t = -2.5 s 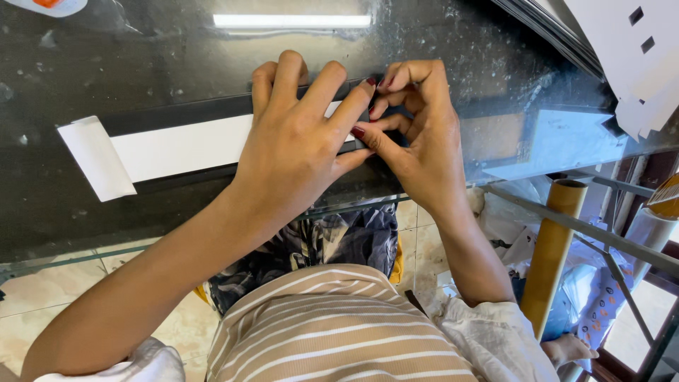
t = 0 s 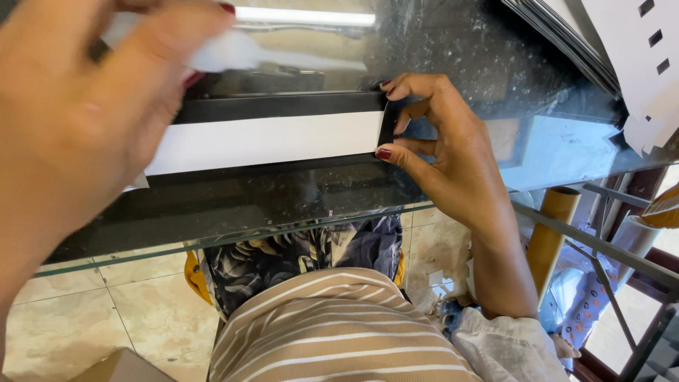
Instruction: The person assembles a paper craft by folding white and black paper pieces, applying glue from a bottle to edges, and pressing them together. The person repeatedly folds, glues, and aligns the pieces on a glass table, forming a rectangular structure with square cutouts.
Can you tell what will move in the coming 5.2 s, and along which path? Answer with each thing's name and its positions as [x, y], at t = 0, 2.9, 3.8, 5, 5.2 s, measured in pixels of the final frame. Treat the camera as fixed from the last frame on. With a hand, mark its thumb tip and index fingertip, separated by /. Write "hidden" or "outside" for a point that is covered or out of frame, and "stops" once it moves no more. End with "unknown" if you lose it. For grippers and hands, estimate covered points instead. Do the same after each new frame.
long black and white paper box: [255, 143] [252, 142] [298, 41] [294, 71] [300, 76]
white glue bottle with orange label: [186, 45] [189, 94] [192, 167] [230, 191] [240, 188]
left hand: [208, 35]/[230, 19] [179, 104]/[192, 46] [181, 189]/[177, 154] [249, 195]/[228, 154] [264, 193]/[253, 152]
right hand: [380, 151]/[395, 100] [382, 147]/[417, 59] [426, 159]/[441, 166] [358, 160]/[440, 128] [359, 165]/[454, 124]

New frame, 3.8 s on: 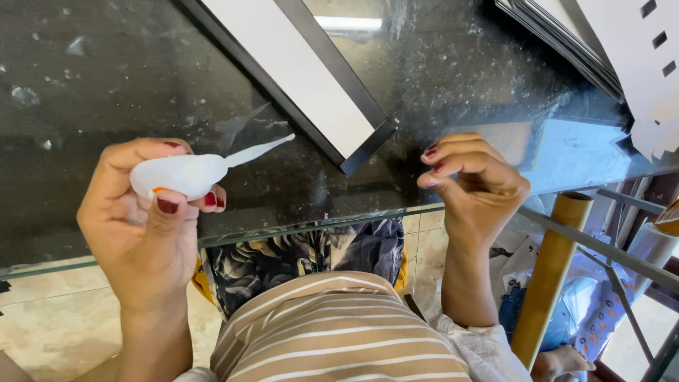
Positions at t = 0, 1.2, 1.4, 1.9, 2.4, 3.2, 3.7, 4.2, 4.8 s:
long black and white paper box: [286, 53] [284, 82] [291, 87] [290, 86] [280, 82] [276, 71] [264, 55] [258, 79] [298, 169]
white glue bottle with orange label: [182, 175] [225, 199] [235, 196] [249, 200] [180, 192] [158, 186] [69, 114] [21, 67] [23, 54]
left hand: [172, 196]/[172, 162] [237, 202]/[219, 162] [250, 201]/[241, 160] [271, 208]/[251, 163] [182, 195]/[166, 155] [161, 193]/[134, 150] [103, 125]/[82, 86] [54, 78]/outside [338, 133]/[271, 23]
right hand: [417, 167]/[432, 173] [351, 167]/[421, 138] [352, 171]/[437, 133] [355, 171]/[442, 132] [356, 173]/[410, 152] [354, 183]/[365, 181] [484, 48]/[451, 42] outside [346, 129]/[369, 49]

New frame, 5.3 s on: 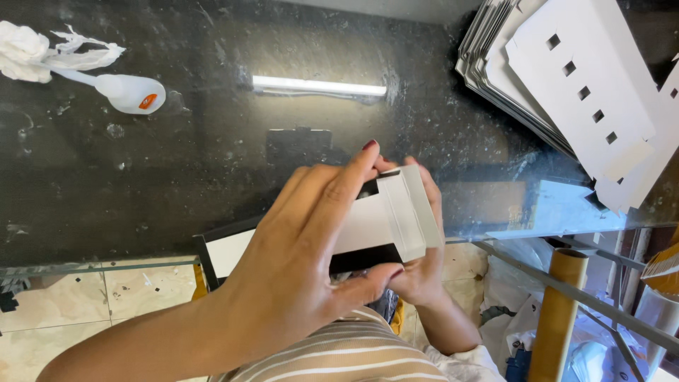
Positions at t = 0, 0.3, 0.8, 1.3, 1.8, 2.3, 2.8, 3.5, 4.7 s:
long black and white paper box: [318, 231] [320, 239] [326, 248] [319, 220] [301, 209] [286, 216] [277, 202] [266, 185] [263, 183]
left hand: [397, 267]/[374, 148] [397, 255]/[386, 178] [413, 252]/[388, 188] [394, 203]/[373, 161] [356, 181]/[356, 142] [342, 212]/[328, 151] [333, 204]/[338, 142] [354, 189]/[345, 136] [359, 207]/[356, 135]
right hand: [382, 274]/[404, 161] [378, 261]/[409, 183] [446, 234]/[400, 181] [395, 183]/[384, 148] [379, 178]/[366, 147] [370, 190]/[366, 157] [363, 180]/[360, 163] [365, 185]/[360, 138] [358, 183]/[370, 147]

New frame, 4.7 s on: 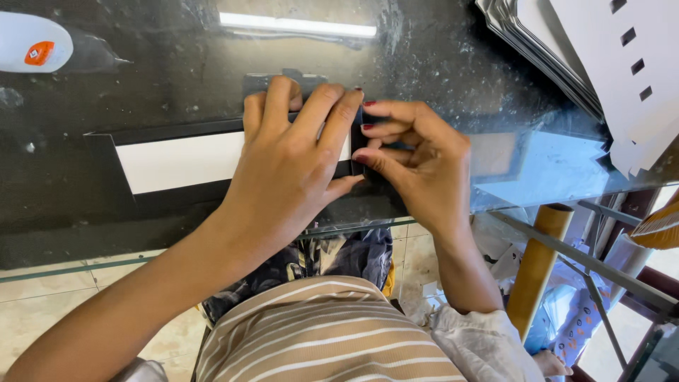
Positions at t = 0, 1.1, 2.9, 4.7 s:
white glue bottle with orange label: [23, 42] [23, 42] [23, 42] [241, 81]
left hand: [356, 180]/[354, 92] [357, 174]/[355, 111] outside/[30, 62] [221, 56]/[262, 48]
right hand: [355, 153]/[371, 107] [349, 147]/[357, 138] [347, 164]/[349, 118] [345, 164]/[355, 119]

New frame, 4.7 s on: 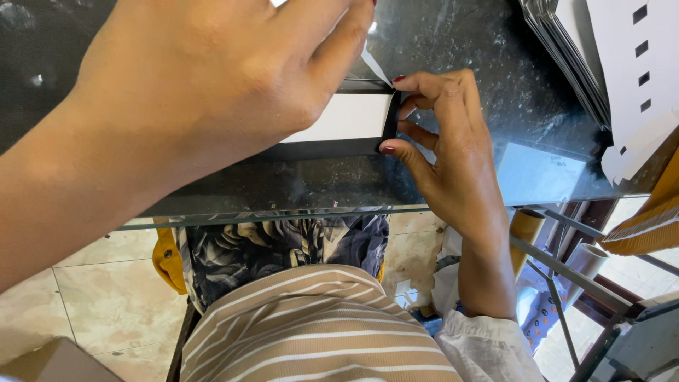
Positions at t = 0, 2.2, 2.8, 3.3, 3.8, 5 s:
long black and white paper box: [274, 119] [282, 130] [274, 120] [275, 126] [350, 61] [348, 50]
white glue bottle with orange label: [324, 11] hidden hidden [196, 107] [222, 171] [156, 169]
right hand: [382, 135]/[401, 87] [381, 152]/[404, 93] [398, 136]/[401, 91] [397, 140]/[417, 78] [423, 182]/[438, 166] [339, 188]/[355, 175]

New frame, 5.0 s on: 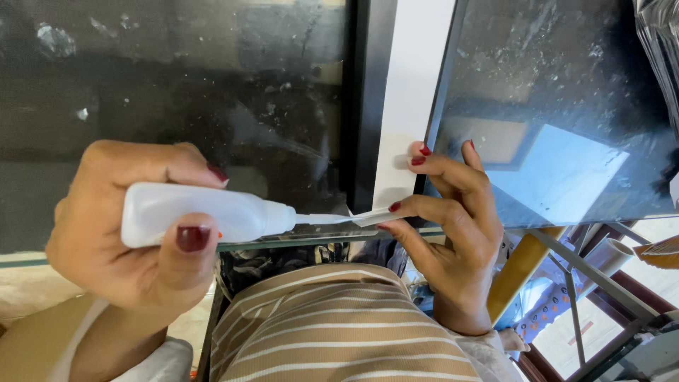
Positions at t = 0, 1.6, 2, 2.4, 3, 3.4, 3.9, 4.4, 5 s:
long black and white paper box: [412, 74] [386, 105] [398, 140] [387, 176] [369, 180] [364, 178] [363, 170] stops
white glue bottle with orange label: [202, 215] [173, 100] stops
left hand: [198, 219]/[207, 178] [371, 247]/[380, 235] [437, 201]/[501, 126] [451, 200]/[511, 139] [461, 209]/[504, 146] [467, 189]/[508, 149] [471, 201]/[512, 144] [462, 210]/[516, 151] [455, 192]/[514, 151]
right hand: [383, 218]/[401, 205] [518, 211]/[522, 191] [495, 203]/[518, 169] [497, 199]/[512, 164] [479, 191]/[504, 158] [477, 194]/[501, 157] [477, 192]/[506, 153] [473, 194]/[499, 177] [469, 199]/[506, 161]

